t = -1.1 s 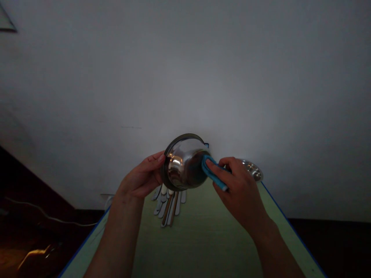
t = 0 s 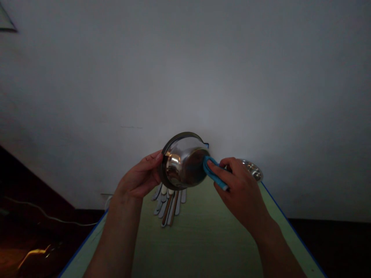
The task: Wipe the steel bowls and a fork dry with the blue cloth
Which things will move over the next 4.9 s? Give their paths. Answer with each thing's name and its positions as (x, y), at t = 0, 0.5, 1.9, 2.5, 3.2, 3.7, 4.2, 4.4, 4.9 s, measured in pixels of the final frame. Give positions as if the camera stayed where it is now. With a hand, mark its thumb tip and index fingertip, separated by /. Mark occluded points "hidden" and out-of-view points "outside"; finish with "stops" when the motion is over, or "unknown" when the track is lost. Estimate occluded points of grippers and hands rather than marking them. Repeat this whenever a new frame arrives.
blue cloth: (214, 173) (214, 174) (210, 179) (209, 180) (207, 183) stops
right hand: (218, 179)/(208, 161) (218, 181)/(208, 162) (218, 183)/(203, 168) (216, 185)/(201, 169) (213, 188)/(197, 172) stops

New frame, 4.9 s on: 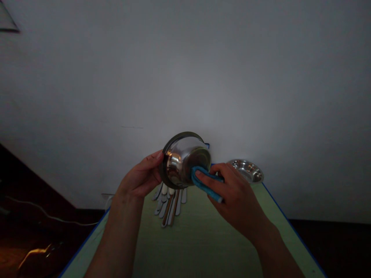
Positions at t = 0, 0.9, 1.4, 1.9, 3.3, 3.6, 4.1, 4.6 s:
blue cloth: (205, 184) (206, 183) (206, 182) (208, 181) (210, 178) stops
right hand: (211, 188)/(196, 172) (212, 186)/(197, 170) (213, 186)/(198, 169) (215, 185)/(199, 168) (217, 182)/(204, 163) (217, 182)/(205, 163) (217, 183)/(206, 163) (217, 183)/(205, 166)

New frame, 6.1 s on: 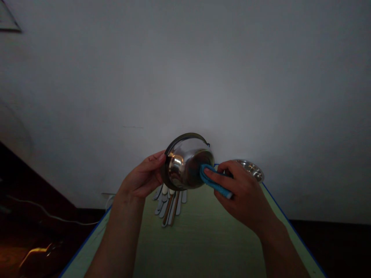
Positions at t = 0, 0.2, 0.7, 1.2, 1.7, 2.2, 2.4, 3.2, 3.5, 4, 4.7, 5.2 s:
steel bowl: (188, 161) (188, 161) (188, 162) (189, 162) (188, 163) (190, 162) (195, 164) (197, 165) (194, 164) (191, 162) (198, 162) (209, 159)
blue cloth: (214, 182) (214, 182) (215, 182) (215, 179) (216, 178) (216, 187) (220, 191) (225, 194) (227, 195) (226, 196) (229, 191) (242, 188)
left hand: (169, 158)/(177, 156) (169, 159)/(177, 156) (170, 158)/(178, 157) (173, 161)/(179, 157) (183, 166)/(184, 161) (186, 166)/(190, 159) (189, 172)/(196, 165) (189, 180)/(205, 174) (187, 182)/(204, 178) (182, 185)/(201, 182) (191, 187)/(194, 153) (204, 184)/(189, 145)
right hand: (218, 186)/(204, 170) (219, 186)/(204, 170) (220, 184)/(205, 169) (219, 183)/(207, 168) (217, 181)/(207, 172) (223, 179)/(213, 182) (224, 176)/(214, 183) (221, 167)/(215, 179) (222, 165)/(216, 177) (213, 167)/(212, 180) (218, 167)/(218, 176) (231, 164)/(229, 172)

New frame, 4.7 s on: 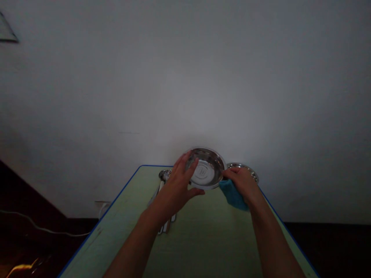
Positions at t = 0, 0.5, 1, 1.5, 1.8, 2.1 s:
steel bowl: (205, 168) (214, 165) (228, 165) (235, 165) (240, 165) (243, 164)
blue cloth: (233, 194) (244, 191) (259, 190) (263, 189) (265, 188) (268, 188)
left hand: (199, 191)/(201, 160) (211, 188)/(196, 152) (221, 182)/(204, 156) (226, 177)/(220, 160) (228, 175)/(223, 159) (231, 173)/(227, 160)
right hand: (223, 172)/(222, 180) (233, 169)/(231, 176) (247, 168)/(245, 174) (253, 168)/(250, 172) (257, 169)/(253, 172) (262, 172)/(256, 173)

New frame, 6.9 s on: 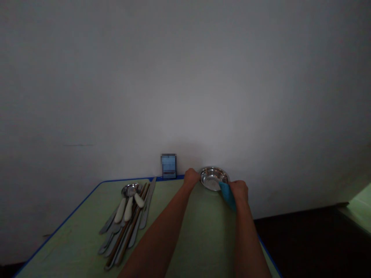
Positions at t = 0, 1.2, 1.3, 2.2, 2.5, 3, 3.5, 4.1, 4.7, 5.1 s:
blue cloth: (228, 195) (232, 197) (230, 196) (214, 199) (208, 200) (198, 202) (191, 203) (189, 200) stops
left hand: (201, 175)/(197, 173) (200, 173)/(197, 171) (199, 174)/(196, 171) (189, 184)/(188, 182) (188, 196)/(190, 186) (185, 200)/(185, 193) (180, 195)/(178, 192) (165, 194)/(165, 194) (130, 202)/(129, 204) (133, 203)/(128, 206)
right hand: (229, 182)/(230, 181) (228, 180)/(230, 178) (226, 180)/(227, 179) (206, 177)/(207, 174) (199, 181)/(200, 180) (191, 180)/(194, 186) (184, 182)/(185, 189) (182, 193)/(181, 190) (183, 190)/(184, 187) (183, 190)/(184, 187)

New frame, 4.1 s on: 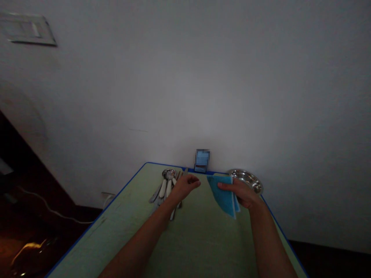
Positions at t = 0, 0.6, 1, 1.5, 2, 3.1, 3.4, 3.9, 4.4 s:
fork with a pale handle: hidden hidden hidden hidden hidden (169, 180) (170, 179) (173, 179) (191, 176)
left hand: (200, 183)/(199, 183) (169, 182)/(167, 183) (172, 184)/(167, 185) (173, 185)/(166, 185) (170, 185)/(165, 185) (170, 182)/(166, 185) (172, 182)/(168, 185) (174, 182)/(171, 185) (187, 181)/(183, 183)

